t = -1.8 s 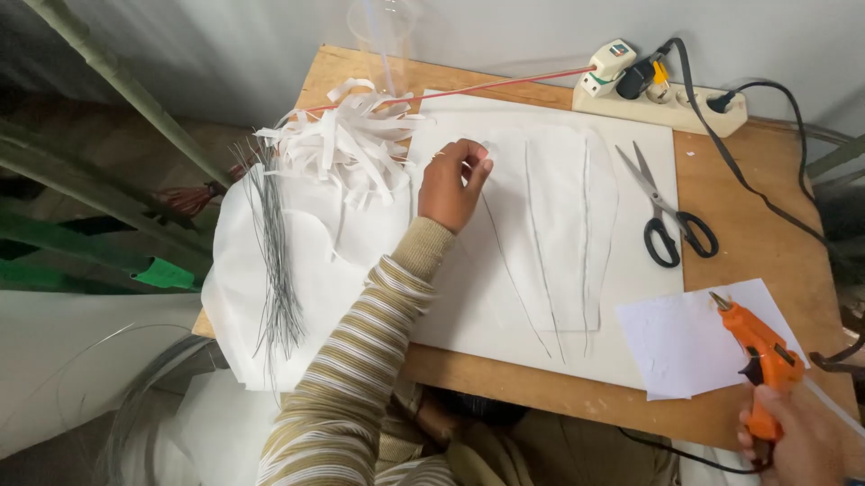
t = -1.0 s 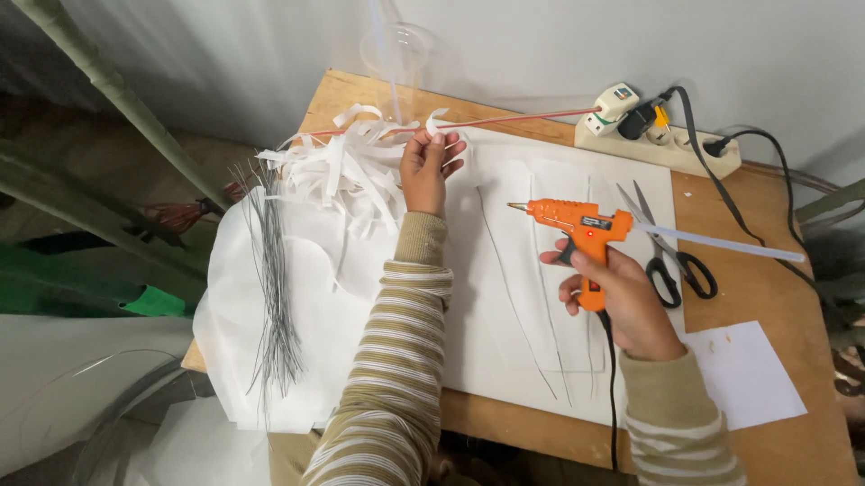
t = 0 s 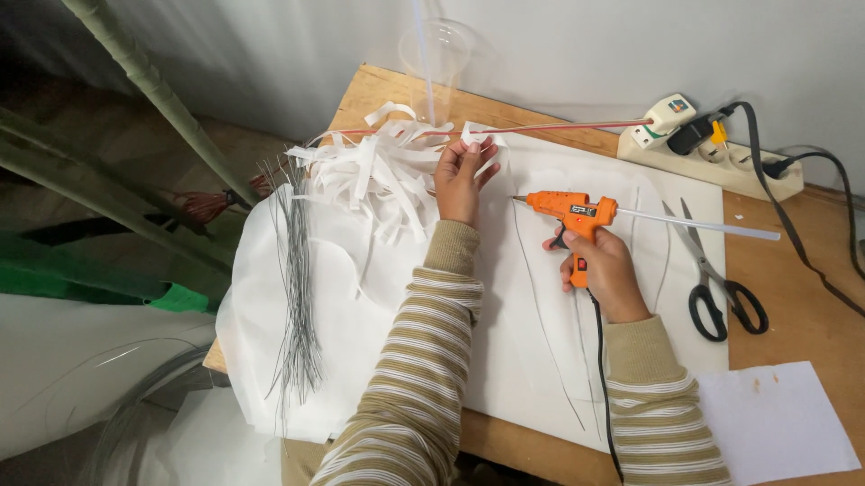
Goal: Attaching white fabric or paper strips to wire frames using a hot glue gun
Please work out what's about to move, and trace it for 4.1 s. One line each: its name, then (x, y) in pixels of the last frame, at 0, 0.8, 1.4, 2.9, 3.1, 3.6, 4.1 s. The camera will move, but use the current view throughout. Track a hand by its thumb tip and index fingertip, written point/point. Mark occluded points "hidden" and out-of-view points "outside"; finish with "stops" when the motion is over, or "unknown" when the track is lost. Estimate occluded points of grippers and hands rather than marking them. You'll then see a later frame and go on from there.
right hand: (564, 228)/(560, 232) (552, 233)/(549, 242) (551, 234)/(547, 248) (551, 236)/(552, 259) stops

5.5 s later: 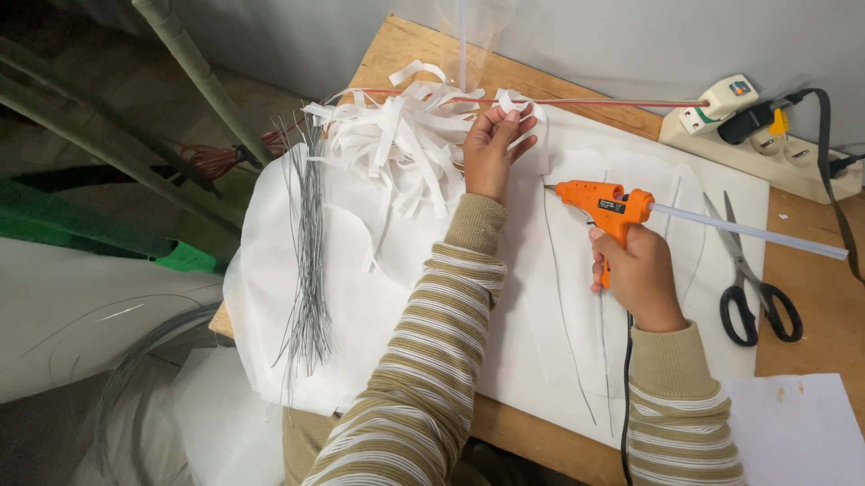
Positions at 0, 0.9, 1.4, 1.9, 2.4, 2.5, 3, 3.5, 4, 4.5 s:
right hand: (594, 229)/(595, 256) (597, 227)/(591, 238) (595, 231)/(587, 231) (590, 226)/(585, 230) (595, 226)/(589, 233) (593, 224)/(589, 233) (596, 225)/(590, 245) (598, 228)/(593, 251) stops

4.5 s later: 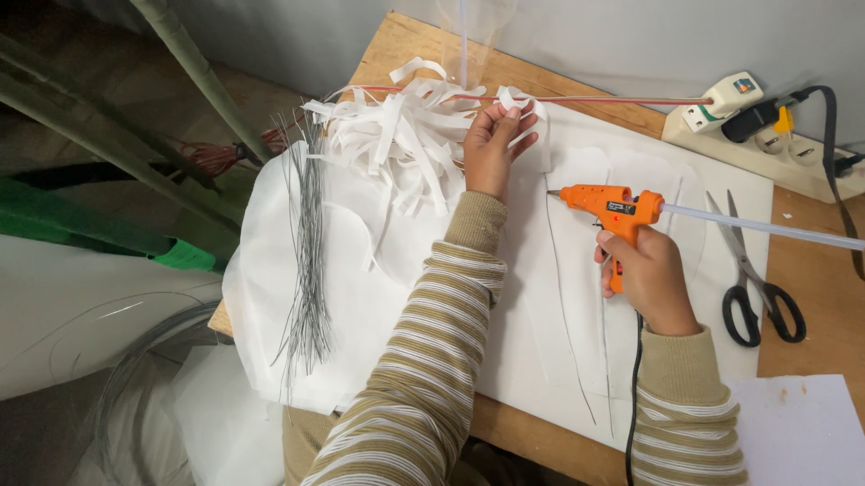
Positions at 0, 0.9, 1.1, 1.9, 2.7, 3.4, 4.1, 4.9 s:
orange hot glue gun: (619, 211) (620, 213) (622, 214) (644, 284) (832, 435) stops
white fabric strip: (514, 99) (514, 99) (514, 99) (521, 106) (570, 134) (593, 173) (558, 181) (562, 229)
left hand: (516, 109)/(515, 112) (516, 109)/(513, 112) (516, 109)/(513, 112) (516, 111)/(515, 112) (570, 141)/(567, 144) (594, 174)/(597, 169) (532, 181)/(546, 170) (531, 175)/(542, 161)
right hand: (600, 231)/(595, 256) (601, 235)/(598, 262) (602, 237)/(600, 263) (622, 320)/(616, 307) (811, 437)/(859, 448) (556, 198)/(574, 174) (586, 206)/(575, 195) (566, 263)/(549, 235)

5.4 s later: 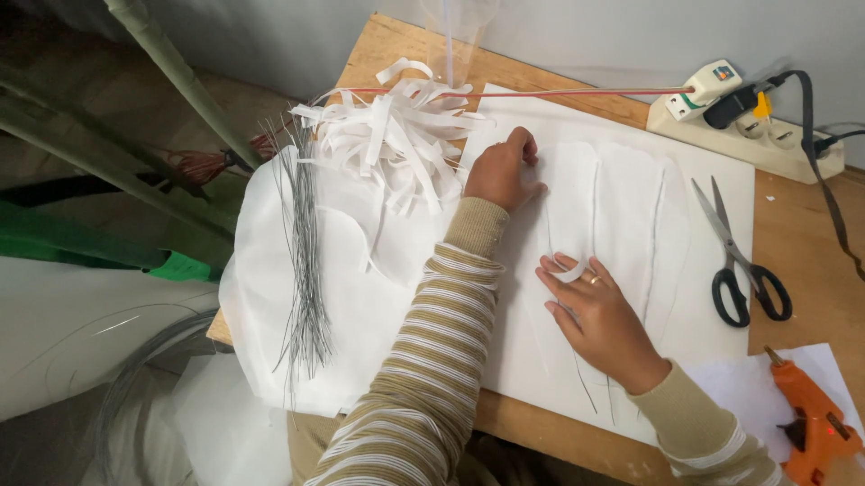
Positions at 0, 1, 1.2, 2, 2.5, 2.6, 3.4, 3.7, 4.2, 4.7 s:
left hand: (537, 188)/(534, 159) (538, 191)/(537, 155) (525, 174)/(533, 151) (519, 174)/(533, 148) (515, 178)/(530, 153) (514, 178)/(531, 153) (518, 178)/(533, 166) (519, 175)/(532, 175) (531, 171)/(532, 174) (529, 176)/(537, 174)
right hand: (549, 303)/(536, 274) (566, 204)/(541, 187) (567, 213)/(541, 196) (578, 199)/(549, 168) (567, 209)/(545, 192) (566, 222)/(544, 200) (582, 227)/(548, 201) (564, 240)/(540, 218) (575, 260)/(548, 235) (588, 219)/(552, 194)

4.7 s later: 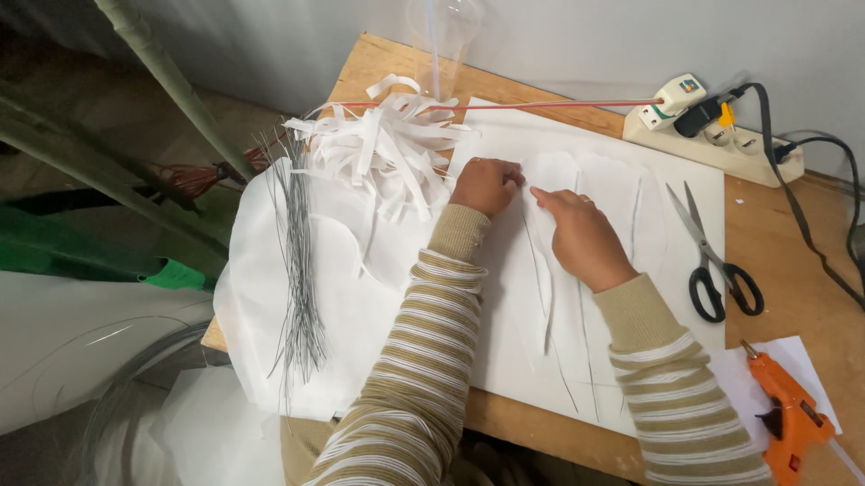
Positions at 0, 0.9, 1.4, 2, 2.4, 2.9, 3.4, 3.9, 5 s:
orange hot glue gun: (791, 400) (791, 400) (791, 400) (791, 400) (791, 400) (791, 404) (809, 412) (834, 432) (595, 225)
white fabric strip: (539, 257) (541, 261) (550, 229) (534, 192) (517, 170) (509, 165) (500, 157) (497, 152) (486, 142)
left hand: (513, 185)/(520, 182) (509, 139)/(501, 145) (533, 187)/(527, 180) (526, 183)/(543, 185) (499, 170)/(524, 165) (507, 163)/(519, 166) (500, 136)/(520, 166) (496, 137)/(520, 153) (483, 137)/(514, 148)
right hand: (570, 224)/(535, 200) (551, 311)/(562, 305) (578, 263)/(577, 260) (648, 297)/(663, 294) (789, 431)/(771, 442) (746, 430)/(764, 461) (798, 448)/(780, 459) (829, 456)/(856, 466) (592, 241)/(575, 243)

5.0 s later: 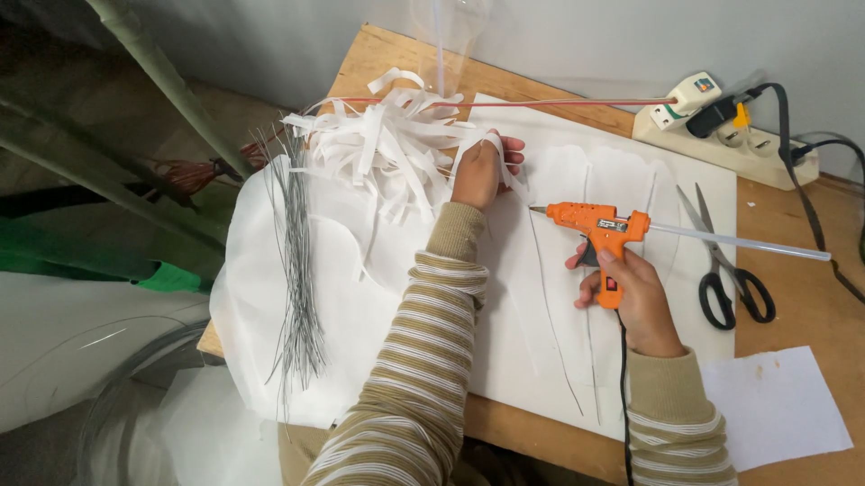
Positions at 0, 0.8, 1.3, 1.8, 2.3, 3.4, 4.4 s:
right hand: (601, 245)/(583, 247) (599, 251)/(582, 247) (595, 251)/(578, 250) (595, 253)/(580, 255) (597, 259)/(583, 262) (597, 263)/(590, 273) (589, 256)/(581, 272)

